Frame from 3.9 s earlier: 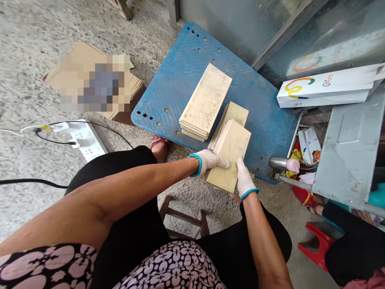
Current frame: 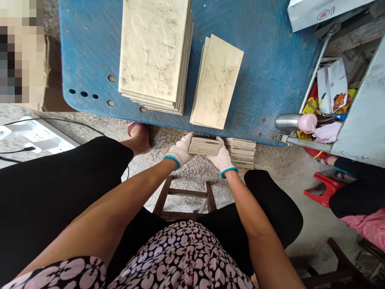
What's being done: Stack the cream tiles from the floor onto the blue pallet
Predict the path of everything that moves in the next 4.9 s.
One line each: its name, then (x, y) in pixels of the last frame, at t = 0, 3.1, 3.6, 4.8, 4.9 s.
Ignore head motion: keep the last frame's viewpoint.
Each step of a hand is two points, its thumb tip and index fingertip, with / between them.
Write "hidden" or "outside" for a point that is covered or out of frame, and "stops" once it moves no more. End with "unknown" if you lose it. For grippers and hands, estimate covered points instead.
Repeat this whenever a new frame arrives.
bunch of cream tiles: (217, 82) (219, 86) (227, 84) (234, 100) (234, 99)
left hand: (196, 153)/(193, 135) (210, 111)/(204, 106) (223, 106)/(215, 111) (246, 74)/(237, 78) (252, 85)/(238, 78)
right hand: (204, 155)/(215, 137) (232, 103)/(223, 109) (241, 98)/(233, 102) (252, 130)/(244, 125) (259, 128)/(248, 119)

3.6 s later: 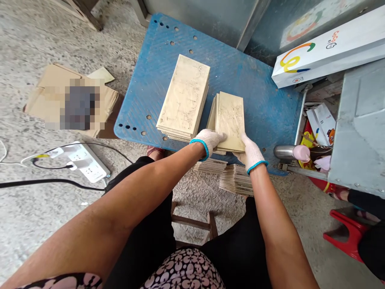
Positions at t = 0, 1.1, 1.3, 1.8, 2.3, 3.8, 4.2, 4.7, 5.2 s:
bunch of cream tiles: (230, 122) (234, 133) (233, 133) (238, 164) (241, 176) (208, 179) (210, 175) stops
left hand: (228, 137)/(222, 141) (242, 118)/(237, 119) (245, 125)/(237, 119) unknown
right hand: (242, 132)/(236, 134) (251, 155)/(244, 152) (255, 154)/(247, 147) (275, 157)/(260, 140) (245, 184)/(245, 167) (208, 185)/(213, 178) (220, 179)/(221, 174) (221, 183)/(226, 174) (217, 184)/(222, 176)

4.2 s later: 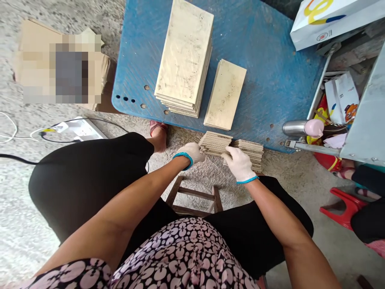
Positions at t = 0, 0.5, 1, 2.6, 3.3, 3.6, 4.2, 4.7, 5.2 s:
left hand: (203, 159)/(199, 154) (206, 163)/(202, 149) (208, 161)/(204, 153) (210, 128)/(207, 116) (215, 121)/(209, 118) (216, 120)/(212, 118) (221, 110)/(218, 114) (227, 112)/(225, 117) (224, 121)/(222, 126)
right hand: (223, 154)/(224, 149) (225, 158)/(229, 149) (220, 159)/(225, 152) (236, 121)/(240, 119) (226, 117)/(224, 116) (229, 115)/(227, 116) (239, 109)/(235, 113) (243, 111)/(238, 110) unknown

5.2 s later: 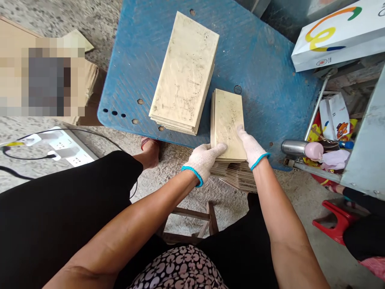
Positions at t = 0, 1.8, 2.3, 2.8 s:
bunch of cream tiles: (229, 126) (228, 253) (206, 244) (198, 200)
left hand: (227, 145)/(224, 147) outside/(214, 243) (209, 258)/(208, 227) (190, 231)/(190, 210)

